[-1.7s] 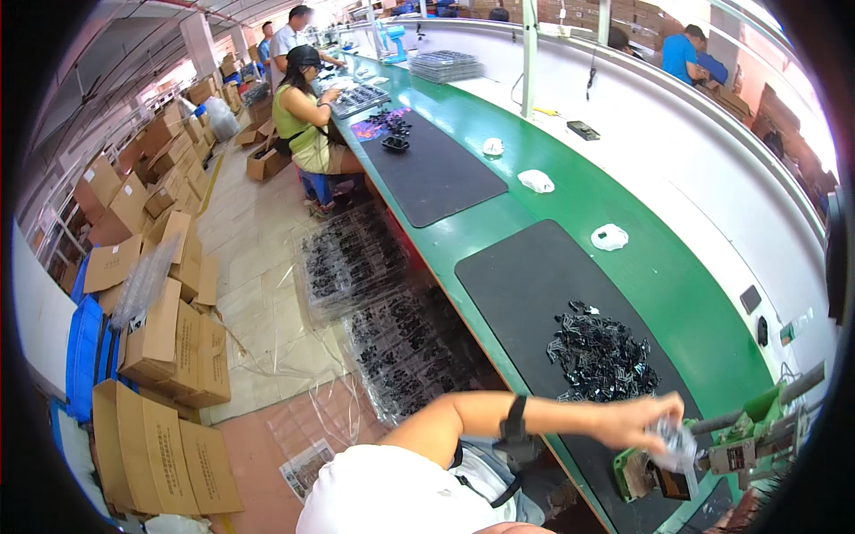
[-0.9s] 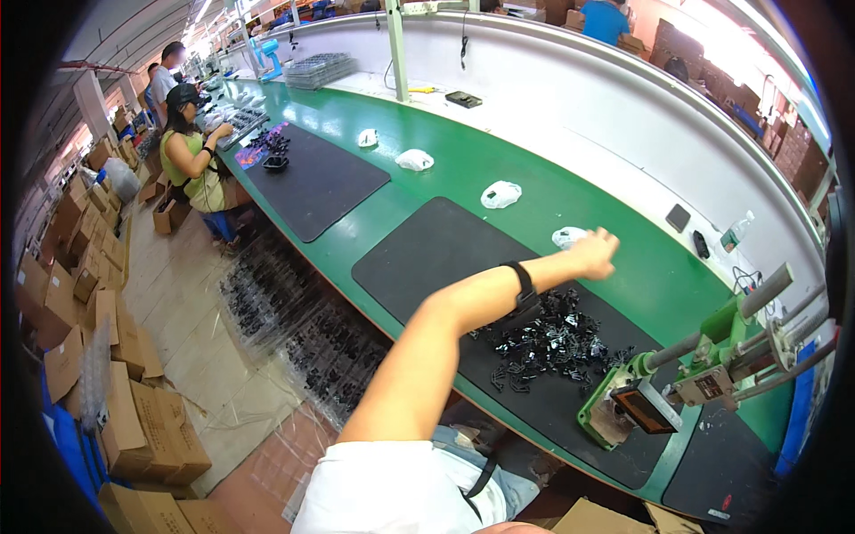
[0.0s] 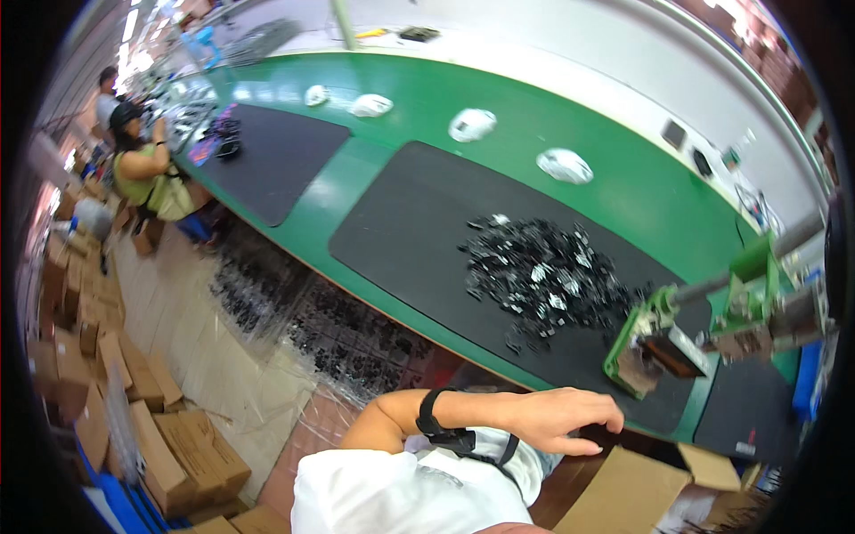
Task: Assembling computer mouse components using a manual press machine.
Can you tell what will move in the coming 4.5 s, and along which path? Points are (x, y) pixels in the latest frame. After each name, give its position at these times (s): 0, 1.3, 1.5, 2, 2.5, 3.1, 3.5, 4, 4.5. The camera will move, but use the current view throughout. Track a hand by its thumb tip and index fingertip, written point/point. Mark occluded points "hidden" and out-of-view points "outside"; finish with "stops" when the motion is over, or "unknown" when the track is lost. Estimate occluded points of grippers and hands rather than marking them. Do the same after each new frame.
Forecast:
white mouse shell: hidden (510, 377) (551, 382) (573, 391) (570, 379) (570, 385) (581, 389) (620, 379) (620, 393)
small black plastic insert: hidden (590, 385) (552, 394) (570, 392) (575, 374) (572, 384) (579, 392) (616, 390) (614, 399)
left hand: (590, 451)/(612, 426) (507, 401)/(509, 369) (537, 407)/(553, 370) (562, 410)/(567, 377) (565, 397)/(570, 365) (573, 405)/(581, 365) (571, 408)/(585, 372) (604, 394)/(633, 372) (604, 408)/(627, 380)
right hand: outside (570, 384)/(585, 364) (550, 407)/(560, 385) (579, 395)/(590, 388) (588, 377)/(597, 367) (586, 389)/(597, 379) (590, 403)/(602, 387) (606, 419)/(635, 388) (605, 426)/(634, 395)

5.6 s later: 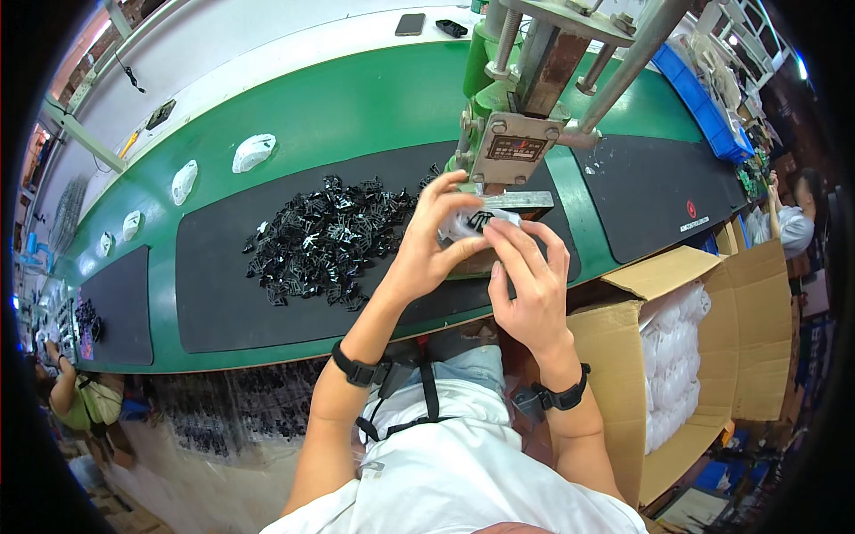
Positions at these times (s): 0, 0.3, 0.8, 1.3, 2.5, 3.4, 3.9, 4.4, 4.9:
white mouse shell: (477, 224) (479, 214) (487, 212) (486, 213) (329, 158) (261, 152) stops
white mouse shell: hidden hidden hidden hidden hidden hidden hidden (369, 385) (350, 350)
press lever with red knob: (639, 53) (639, 53) (639, 53) (679, 192) (645, 67) stops
left hand: (485, 246)/(477, 202) (484, 233)/(464, 195) (488, 228)/(468, 192) (494, 229)/(470, 193) (317, 152)/(312, 149) (411, 230)/(389, 191) (447, 335)/(442, 289) (372, 407)/(358, 376) (355, 370)/(337, 349)
right hand: (504, 265)/(493, 229) (502, 261)/(491, 220) (608, 209)/(633, 162) (656, 224)/(681, 154) (701, 246)/(703, 199) (576, 205)/(572, 181) (580, 302)/(577, 270) (377, 320)/(368, 307) (386, 290)/(374, 278)

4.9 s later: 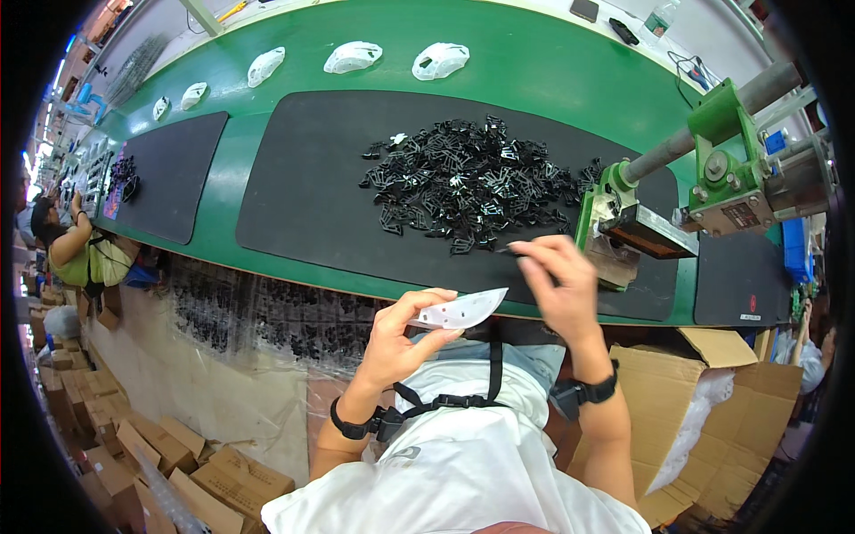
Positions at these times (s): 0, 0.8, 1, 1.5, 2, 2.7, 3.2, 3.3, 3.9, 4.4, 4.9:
white mouse shell: (458, 311) (543, 315) (549, 334) (549, 315) (552, 322) (619, 285) (645, 232) stops
small black plastic insert: (506, 250) (550, 330) (558, 330) (592, 334) (567, 328) (618, 284) (644, 227) (648, 220) (646, 228) stops
press lever with red knob: (801, 190) (801, 190) (801, 190) (801, 190) (801, 190) (801, 190) (801, 190) (801, 190) (801, 190) (812, 199) (762, 319)
left hand: (455, 334)/(445, 306) (531, 322)/(533, 278) (539, 368)/(550, 279) (545, 339)/(532, 326) (545, 349)/(533, 330) (605, 307)/(626, 265) (635, 247)/(642, 205) (641, 241)/(643, 198) (641, 247)/(639, 206) (644, 247)/(629, 205) (641, 249)/(631, 205)
right hand: (523, 263)/(518, 248) (567, 332)/(567, 312) (568, 337)/(565, 319) (584, 348)/(602, 339) (577, 329)/(591, 327) (633, 280)/(638, 267) (654, 244)/(669, 227) (660, 248)/(675, 227) (667, 261)/(682, 234) unknown

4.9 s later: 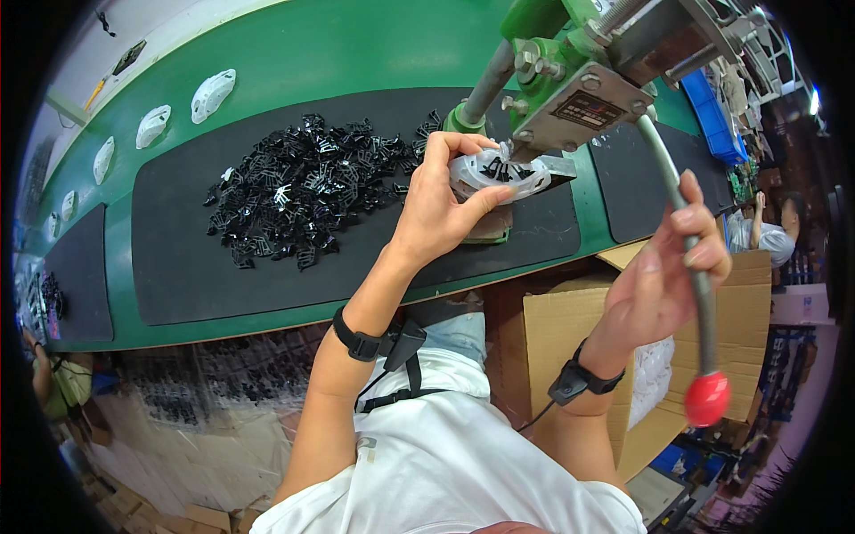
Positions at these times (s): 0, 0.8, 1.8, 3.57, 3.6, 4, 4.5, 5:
white mouse shell: (500, 175) (492, 187) (270, 82) stops
white mouse shell: hidden hidden hidden (373, 344) (374, 341) (377, 326) (369, 318) (377, 306)
small black plastic insert: (500, 168) (482, 179) hidden hidden hidden hidden hidden hidden
small black plastic insert: hidden hidden hidden hidden hidden (398, 197) (397, 226) (414, 231)
press lever with red knob: (689, 234) (720, 48) (741, 65) stops
left hand: (505, 193)/(474, 149) (481, 203)/(467, 163) (368, 85)/(372, 57) (371, 360)/(352, 334) (373, 361)/(354, 330) (379, 349)/(365, 319) (374, 338)/(360, 311) (382, 328)/(366, 301)
right hand: (647, 247)/(695, 255) (705, 66)/(694, 14) (622, 334)/(638, 340) (396, 211)/(395, 190) (395, 209)/(395, 187) (406, 205)/(404, 187) (422, 233)/(414, 212) (410, 237)/(409, 222)

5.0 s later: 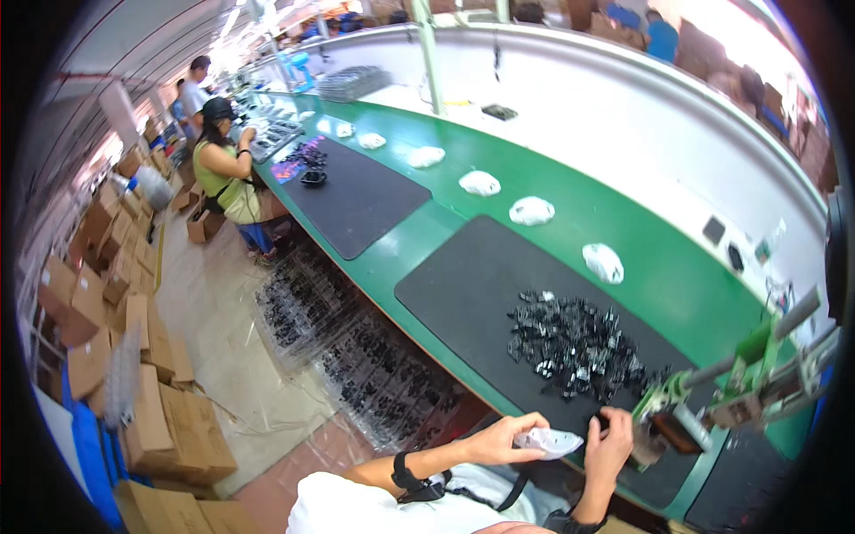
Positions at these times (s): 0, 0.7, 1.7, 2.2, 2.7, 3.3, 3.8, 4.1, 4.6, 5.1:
white mouse shell: (549, 442) (579, 412) (581, 413) (578, 426) (589, 420) (592, 422) (590, 439) stops
small black plastic insert: (601, 421) hidden (611, 458) (617, 446) (613, 435) (611, 436) (605, 442) (603, 449) (632, 454) hidden
left hand: (539, 455)/(545, 434) (565, 418)/(572, 402) (570, 407)/(573, 405) (571, 419)/(571, 420) (596, 408)/(584, 414) (602, 410)/(580, 417) (602, 423)/(581, 434) (598, 435)/(577, 442) (587, 418)/(588, 434) (583, 423)/(598, 415)
right hand: (596, 422)/(604, 413) (602, 416)/(598, 421) (610, 460)/(619, 449) (616, 445)/(627, 437) (612, 430)/(622, 419) (613, 435)/(621, 423) (612, 442)/(622, 430) (607, 452)/(617, 439) (638, 455)/(639, 452) (600, 455)/(609, 448)

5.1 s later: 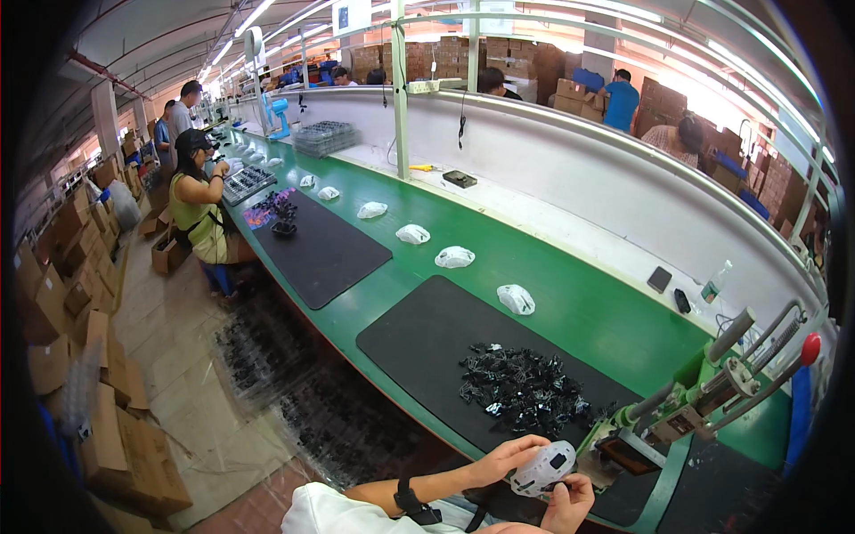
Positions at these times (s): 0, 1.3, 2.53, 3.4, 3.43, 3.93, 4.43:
white mouse shell: (544, 469) (529, 475) (526, 489) (528, 506) (529, 504) (534, 503) (583, 481)
small black plastic insert: hidden (553, 491) (531, 495) (528, 517) (530, 513) (533, 511) (585, 482)
left hand: (536, 454)/(550, 447) (515, 494)/(516, 481) (520, 510)/(541, 481) (515, 526)/(538, 504) (515, 525)/(538, 503) (521, 524)/(540, 502) (567, 493)/(584, 468)
right hand: (556, 483)/(564, 476) (541, 491)/(562, 482) (533, 496)/(549, 489) (541, 510)/(548, 502) (541, 510)/(548, 503) (545, 509)/(550, 504) (580, 502)/(602, 476)

